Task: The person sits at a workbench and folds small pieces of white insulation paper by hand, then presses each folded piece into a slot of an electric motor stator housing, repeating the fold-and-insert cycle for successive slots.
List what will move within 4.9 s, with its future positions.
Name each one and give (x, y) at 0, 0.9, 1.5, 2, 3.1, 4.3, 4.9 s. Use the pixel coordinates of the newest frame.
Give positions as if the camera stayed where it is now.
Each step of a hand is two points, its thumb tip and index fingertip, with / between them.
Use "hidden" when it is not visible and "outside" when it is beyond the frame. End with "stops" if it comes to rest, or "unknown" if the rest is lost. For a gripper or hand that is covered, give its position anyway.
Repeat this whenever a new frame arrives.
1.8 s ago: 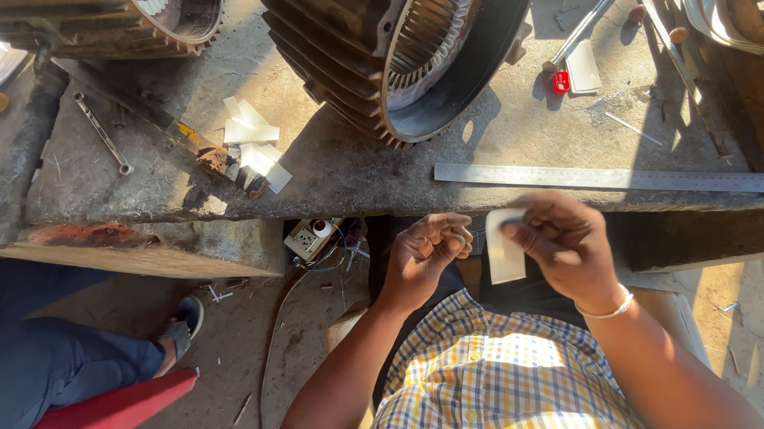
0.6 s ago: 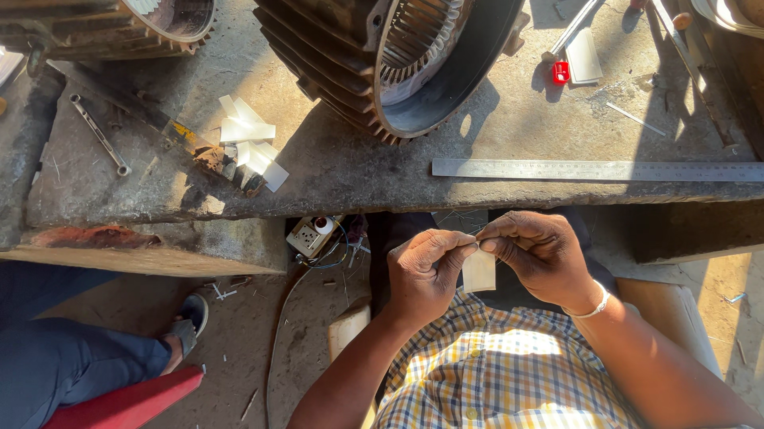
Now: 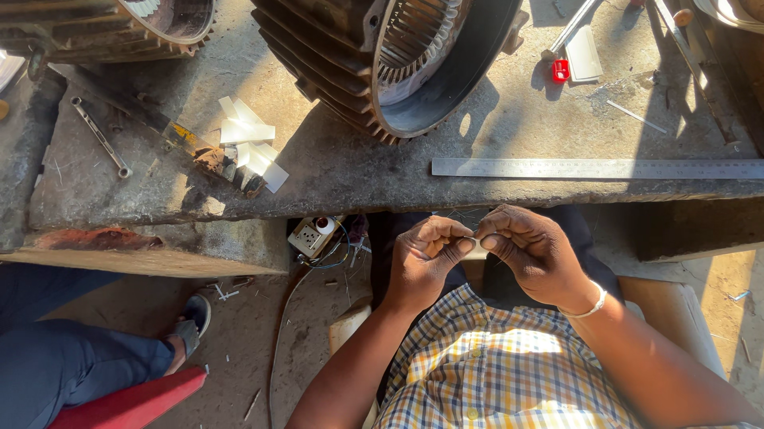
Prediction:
white insulation paper piece: (475, 248) (473, 258) (420, 207) (410, 182) (435, 171) (435, 177) (443, 174)
long steel ruler: (599, 168) (599, 168) (585, 169) (620, 174) (613, 157) (634, 153) (632, 153)
left hand: (470, 245)/(470, 237) (470, 251)/(474, 244) (434, 225)/(441, 221) (442, 213)/(439, 191) (450, 203)/(451, 174) (435, 201)/(438, 180) (481, 211)/(470, 173)
right hand: (487, 244)/(481, 238) (494, 243)/(488, 243) (466, 229)/(468, 166) (496, 187)/(492, 164) (473, 160)/(458, 145) (483, 156)/(477, 148) (481, 157)/(471, 144)

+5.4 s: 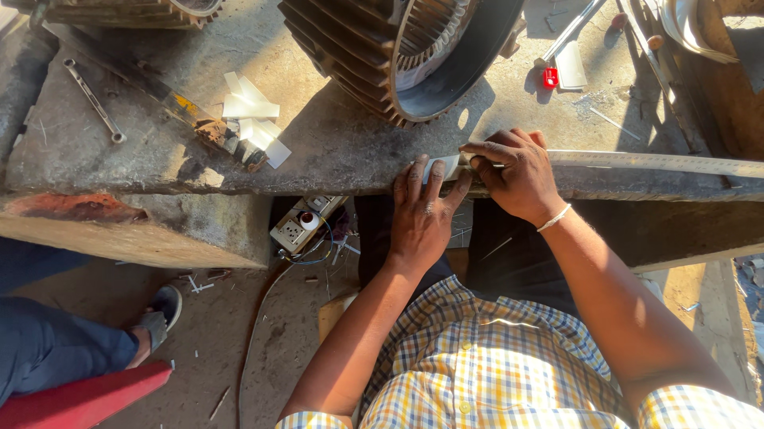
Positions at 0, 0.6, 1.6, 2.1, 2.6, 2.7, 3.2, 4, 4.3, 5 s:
white insulation paper piece: (438, 168) (440, 167) (433, 216) (444, 207) (453, 214) (446, 209) (448, 212) (443, 66) (434, 66) (446, 74)
long steel ruler: (615, 160) (608, 153) (572, 153) stops
left hand: (453, 200)/(465, 173) (444, 196)/(465, 170) (439, 211)/(433, 204) (438, 227)/(434, 201) (445, 232)/(442, 193) (443, 228)/(438, 193) (433, 226)/(429, 200) (435, 202)/(428, 181) (437, 203)/(430, 182) (433, 207)/(432, 187)
right hand: (473, 164)/(464, 149) (468, 148)/(457, 135) (454, 202)/(448, 184) (445, 238)/(439, 211) (461, 211)/(454, 203) (451, 231)/(445, 214) (437, 234)/(439, 192) (444, 68)/(451, 64) (442, 66)/(450, 61) (434, 81)/(452, 71)

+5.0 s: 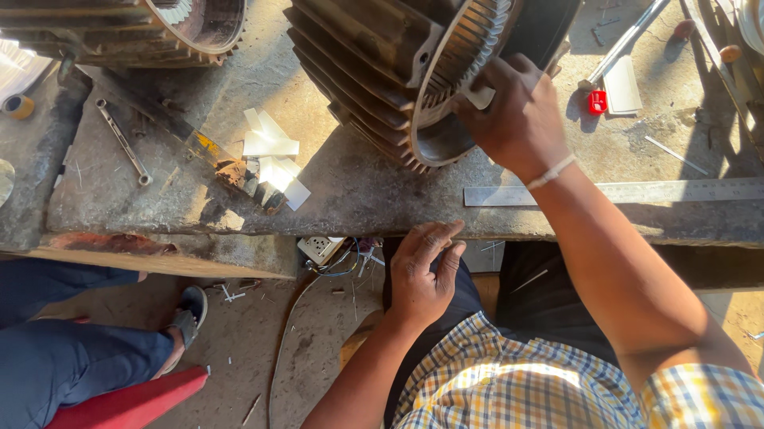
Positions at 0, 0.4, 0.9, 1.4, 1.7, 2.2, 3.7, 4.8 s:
white insulation paper piece: (477, 97) (461, 98) (457, 94) hidden hidden hidden hidden hidden
white insulation paper piece: hidden hidden hidden hidden (610, 91) (650, 56) (499, 300) (486, 289)
left hand: (462, 244)/(461, 223) (457, 246)/(456, 227) (451, 254)/(454, 239) (447, 251)/(453, 241) (452, 247)/(461, 232) (455, 243)/(462, 227) (491, 280)/(490, 269) (486, 281)/(486, 274)
right hand: (464, 105)/(484, 93) (461, 110)/(473, 100) (463, 95)/(473, 88) (499, 70)/(500, 70) (602, 79)/(633, 59) (652, 66)/(659, 51) (502, 279)/(498, 266) (501, 274)/(496, 269)

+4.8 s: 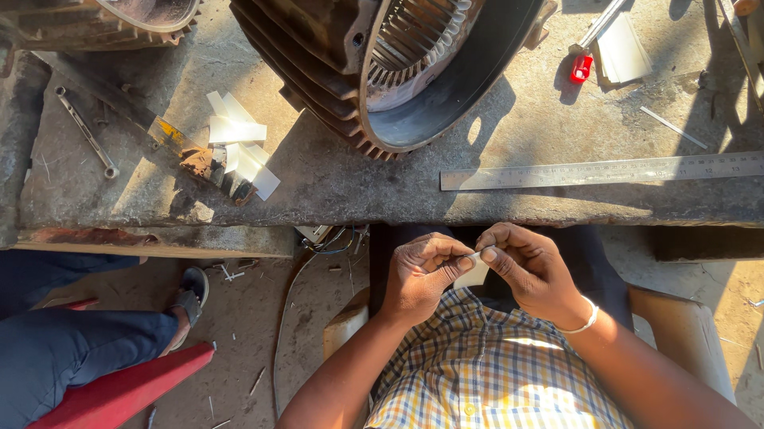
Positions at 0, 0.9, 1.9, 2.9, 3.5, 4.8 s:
white insulation paper piece: (470, 272) (471, 277) (464, 265) (482, 285) (481, 286) (475, 286)
left hand: (470, 263)/(471, 256) (469, 262)/(469, 255) (448, 254)/(444, 250) (471, 265)/(470, 252) (474, 265)/(471, 254) (478, 278)/(477, 273)
right hand: (486, 256)/(481, 251) (492, 253)/(483, 255) (474, 275)/(468, 261) (491, 264)/(485, 249) (490, 262)/(487, 250) (502, 276)/(489, 280)

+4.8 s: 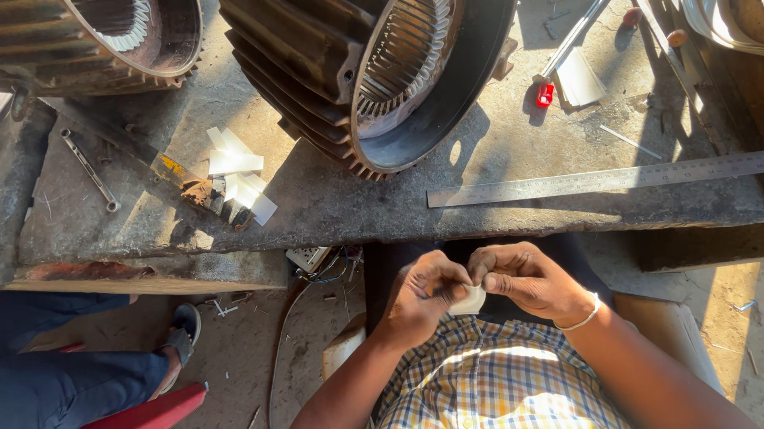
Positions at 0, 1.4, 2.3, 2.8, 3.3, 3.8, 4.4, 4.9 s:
white insulation paper piece: (467, 299) (395, 215) (414, 213) (414, 212) (415, 211) (418, 213) (419, 220) (426, 235)
long steel ruler: (596, 181) (590, 210) (583, 201) (579, 183) (601, 201) (602, 182) (587, 202) (574, 196)
left hand: (469, 291)/(467, 287) (419, 242)/(420, 227) (434, 250)/(444, 220) (428, 245)/(440, 218) (441, 246)/(425, 222) (419, 244)/(426, 225) (426, 250)/(452, 221) (431, 268)/(458, 241)
right hand: (491, 287)/(480, 292) (461, 242)/(463, 217) (454, 213)/(434, 197) (443, 197)/(430, 179) (463, 216)/(451, 203) (468, 190)/(457, 183) (463, 223)/(441, 200) (452, 207)/(437, 186)

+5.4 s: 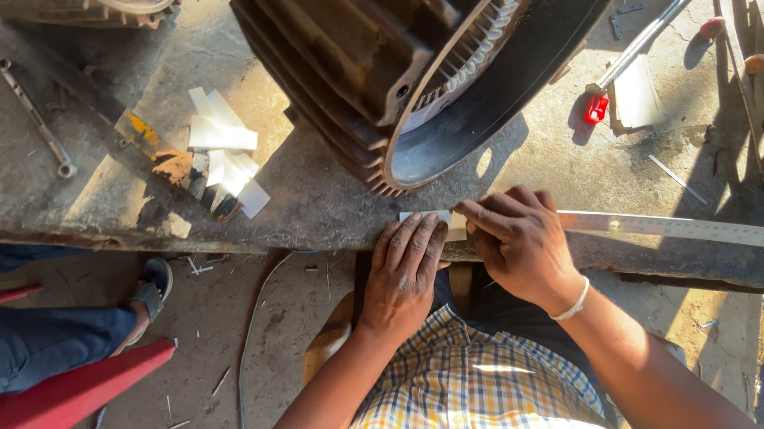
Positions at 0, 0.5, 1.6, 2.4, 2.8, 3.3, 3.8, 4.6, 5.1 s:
white insulation paper piece: (432, 225) (398, 281) (460, 268) (459, 87) (459, 86) (454, 96) (448, 91) (453, 90) hidden
long steel ruler: (611, 223) (672, 222) (628, 229) stops
left hand: (446, 262)/(440, 223) (410, 270)/(429, 254) (436, 275)/(430, 242) (440, 250)/(435, 227) (439, 248)/(438, 229) (435, 248)/(436, 227) (433, 250)/(433, 231) (426, 254)/(429, 239) (431, 245)/(434, 225)
right hand: (475, 231)/(457, 206) (440, 223)/(431, 197) (443, 299)/(448, 253) (456, 87)/(466, 81) (442, 82)/(453, 73) (443, 95)/(465, 69) (451, 108)/(462, 85) (461, 97)/(477, 80) (611, 86)/(656, 58)

